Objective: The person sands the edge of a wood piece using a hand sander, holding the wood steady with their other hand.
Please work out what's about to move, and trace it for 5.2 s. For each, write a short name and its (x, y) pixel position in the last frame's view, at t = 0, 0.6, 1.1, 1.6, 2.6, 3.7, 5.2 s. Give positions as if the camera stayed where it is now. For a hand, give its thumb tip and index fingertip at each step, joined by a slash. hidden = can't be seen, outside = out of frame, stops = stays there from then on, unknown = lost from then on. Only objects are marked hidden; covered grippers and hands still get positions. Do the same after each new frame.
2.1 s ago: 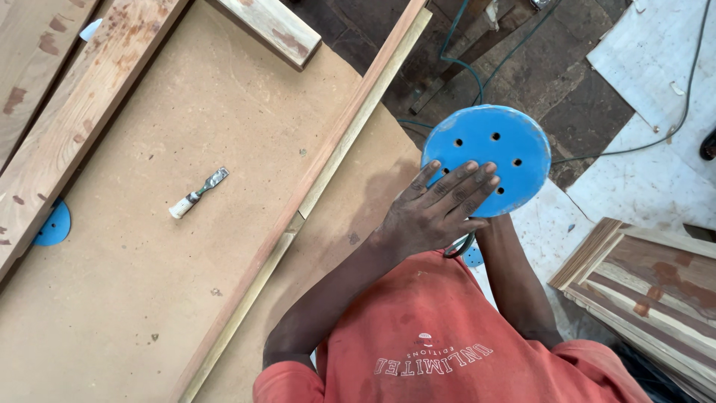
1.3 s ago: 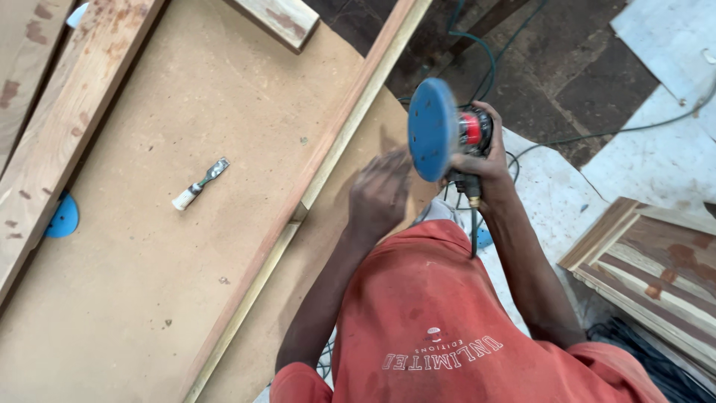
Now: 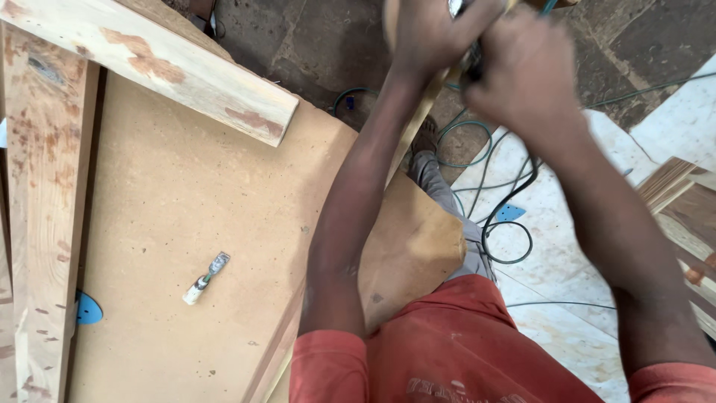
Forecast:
orbital hand sander with blue disc: (439, 16) (446, 45) (421, 68) (456, 19) (437, 45) (381, 101) (319, 253)
left hand: (489, 12)/(470, 10) (500, 43)/(479, 18) (437, 68)/(433, 53) outside/(478, 17) (482, 27)/(464, 38) (385, 94)/(381, 81) (309, 268)/(300, 251)
right hand: (473, 72)/(484, 53) (457, 113)/(465, 86) (430, 144)/(422, 103) (477, 64)/(486, 39) (460, 95)/(462, 62) (408, 147)/(386, 99) (333, 277)/(309, 266)

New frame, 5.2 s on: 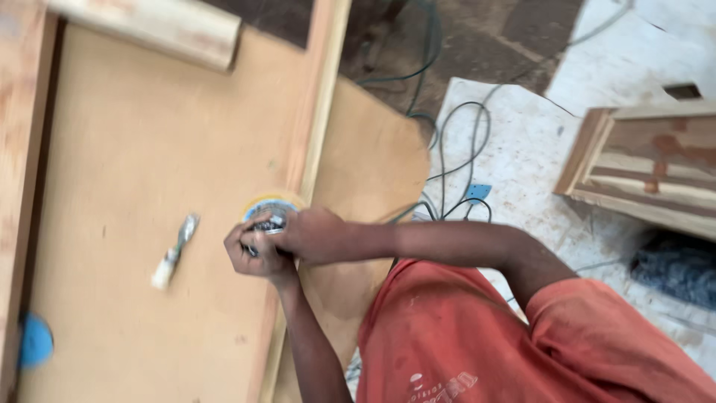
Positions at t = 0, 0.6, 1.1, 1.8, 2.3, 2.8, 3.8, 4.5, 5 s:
orbital hand sander with blue disc: (270, 227) (285, 255) (334, 197) (313, 219) (343, 123) (300, 333) (315, 323) (330, 254) (333, 292)
left hand: (257, 232)/(250, 226) (294, 261)/(272, 252) (338, 191)/(319, 188) (321, 221)/(306, 214) (354, 88)/(354, 102) (298, 338)/(288, 331) (310, 335)/(302, 328) (333, 244)/(319, 246) (335, 291)/(324, 287)
right hand: (292, 254)/(266, 247) (337, 262)/(307, 265) (342, 212)/(331, 196) (354, 236)/(339, 225) (362, 133)/(356, 122) (341, 323)/(317, 326) (354, 309)/(338, 315) (360, 247)/(338, 244) (361, 279)/(334, 278)

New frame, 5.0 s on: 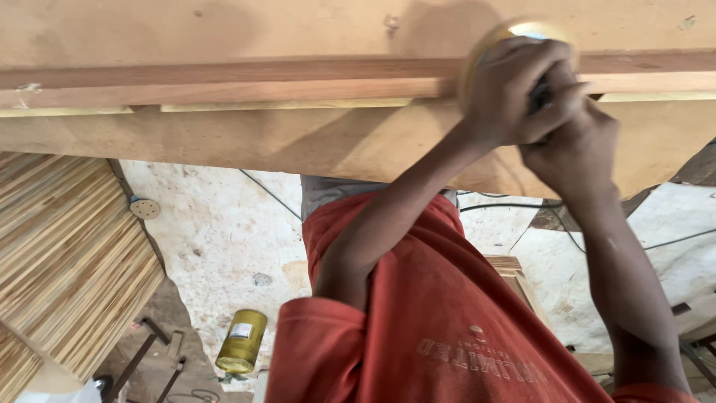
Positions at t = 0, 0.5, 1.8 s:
orbital hand sander with blue disc: (524, 76) (375, 72) (185, 74)
left hand: (585, 89)/(568, 66) (408, 89)/(393, 52) (199, 82)/(175, 63)
right hand: (523, 113)/(549, 75) (395, 120)/(389, 95) (246, 122)/(234, 109)

